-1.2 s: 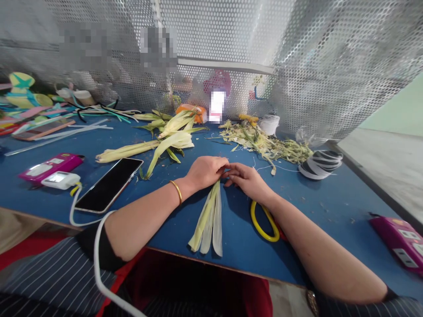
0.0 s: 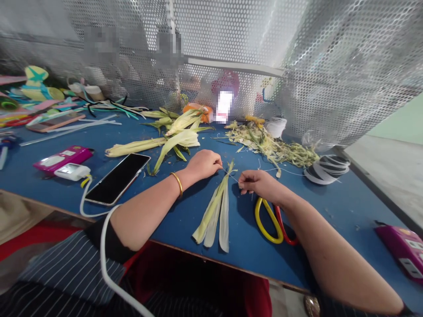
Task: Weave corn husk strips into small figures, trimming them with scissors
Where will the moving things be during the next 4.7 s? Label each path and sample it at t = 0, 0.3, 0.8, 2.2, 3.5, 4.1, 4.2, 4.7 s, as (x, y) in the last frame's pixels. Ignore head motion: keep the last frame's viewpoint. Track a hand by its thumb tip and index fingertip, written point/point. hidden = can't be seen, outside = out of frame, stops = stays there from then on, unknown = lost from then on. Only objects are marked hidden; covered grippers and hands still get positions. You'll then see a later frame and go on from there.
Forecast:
tied bunch of corn husk strips: (219, 207) (218, 212) (221, 211) (213, 182) (201, 153) (202, 151) stops
scissors with red and yellow handles: (269, 209) (269, 209) (269, 209) (269, 209) (260, 203) (238, 203) (236, 201) (236, 189)
left hand: (221, 167)/(220, 169) (225, 169)/(222, 172) (234, 169)/(230, 174) (241, 161)/(238, 164) (221, 140)/(217, 149) (217, 138)/(212, 151) (218, 138)/(210, 152) (215, 144)/(211, 154)
right hand: (239, 185)/(241, 188) (232, 176)/(235, 182) (231, 176)/(238, 182) (239, 165)/(239, 173) (254, 221)/(252, 212) (259, 189)/(220, 194) (256, 185)/(218, 189) (249, 162)/(214, 171)

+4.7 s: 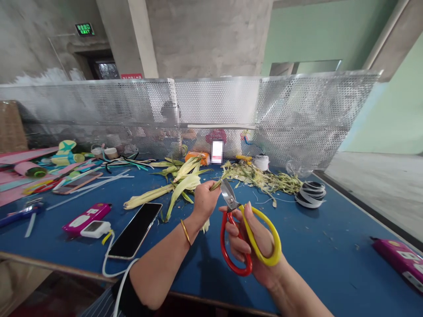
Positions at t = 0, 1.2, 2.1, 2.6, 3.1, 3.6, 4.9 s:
tied bunch of corn husk strips: (211, 194) (214, 209) (216, 210) (208, 204) (210, 197) (209, 200) (218, 213)
scissors with red and yellow handles: (242, 222) (255, 217) (255, 217) (258, 224) (252, 206) (238, 200) (242, 197)
left hand: (219, 186)/(217, 195) (228, 183)/(227, 189) (229, 182)/(229, 194) (217, 174)/(217, 183) (216, 174)/(217, 175) (208, 174)/(210, 174) (213, 178)/(213, 181)
right hand: (246, 200)/(223, 210) (233, 185)/(235, 192) (230, 184)/(231, 190) (280, 235)/(261, 220) (250, 215)/(245, 202) (232, 213)/(235, 196) (240, 205)/(240, 191)

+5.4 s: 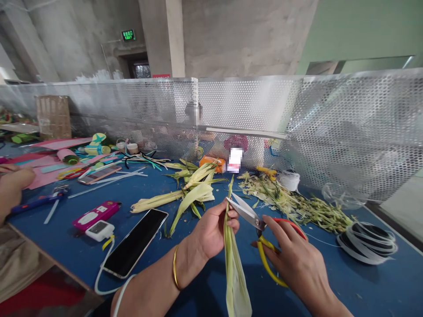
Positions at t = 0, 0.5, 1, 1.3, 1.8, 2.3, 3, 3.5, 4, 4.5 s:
tied bunch of corn husk strips: (231, 251) (232, 250) (231, 252) (231, 252) (231, 252) (229, 245) (246, 266) (272, 271) (283, 236) (263, 220)
scissors with red and yellow handles: (266, 232) (265, 232) (267, 232) (266, 232) (263, 234) (274, 231) (265, 258) stops
left hand: (229, 198)/(228, 203) (227, 198)/(227, 202) (229, 201)/(228, 204) (229, 199)/(228, 204) (229, 199)/(229, 204) (228, 198)/(234, 199) (243, 206)/(237, 212) (248, 213)/(251, 215) (268, 250)/(270, 250) (271, 247)/(272, 254)
right hand: (262, 238)/(262, 217) (265, 238)/(263, 218) (267, 239)/(263, 218) (262, 240)/(261, 220) (259, 241)/(258, 221) (273, 230)/(273, 222) (236, 237)/(242, 250) (252, 235)/(257, 244) (261, 238)/(259, 223) (259, 230)/(265, 240)

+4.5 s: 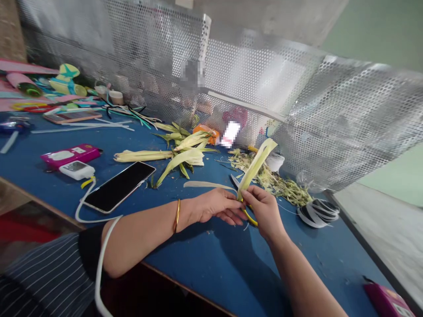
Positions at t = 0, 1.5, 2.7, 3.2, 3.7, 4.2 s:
tied bunch of corn husk strips: (246, 183) (250, 186) (236, 188) (237, 186) (240, 186) (243, 195)
left hand: (248, 204)/(246, 210) (241, 189)/(244, 195) (238, 183)/(239, 192) (241, 185)/(241, 192) (244, 190)/(245, 195) (247, 202)/(243, 209)
right hand: (241, 190)/(243, 199) (249, 188)/(251, 195) (232, 206)/(228, 210) (241, 190)/(241, 184) (250, 189)/(244, 193) (248, 189)/(247, 196)

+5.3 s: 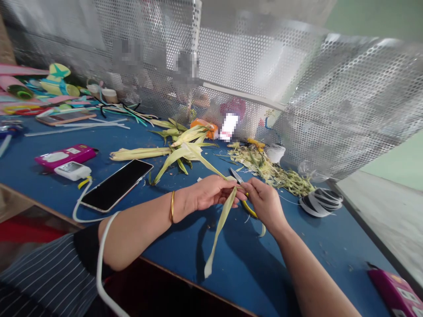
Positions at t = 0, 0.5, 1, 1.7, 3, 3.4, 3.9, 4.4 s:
left hand: (238, 183)/(244, 193) (240, 179)/(245, 194) (253, 192)/(246, 205) (244, 184)/(245, 192) (237, 189)/(237, 187) (241, 192)/(243, 191) (241, 200)/(243, 204) (237, 182)/(241, 188)
right hand: (244, 183)/(247, 196) (243, 180)/(239, 190) (237, 190)/(235, 191) (248, 181)/(247, 185) (244, 180)/(245, 189) (246, 179)/(249, 189) (238, 188)/(234, 187) (243, 183)/(246, 193)

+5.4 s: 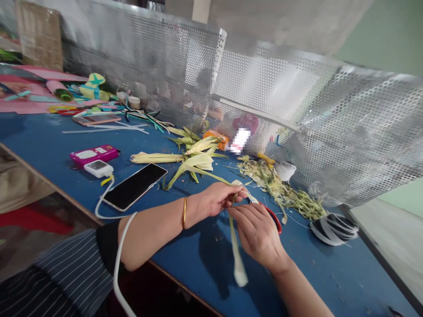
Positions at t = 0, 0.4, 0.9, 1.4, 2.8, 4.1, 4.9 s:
tied bunch of corn husk strips: (233, 195) (243, 207) (240, 202) (238, 192) (256, 205) stops
left hand: (243, 186)/(245, 194) (252, 226)/(248, 237) (250, 198)/(250, 205) (244, 184)/(250, 190) (264, 203)/(260, 209) (261, 208)/(255, 212) (259, 209)/(255, 205)
right hand: (238, 219)/(225, 213) (242, 206)/(244, 199) (244, 219)/(238, 218) (247, 212)/(238, 205) (255, 198)/(256, 208) (257, 202)/(261, 213) (258, 201)/(259, 211)

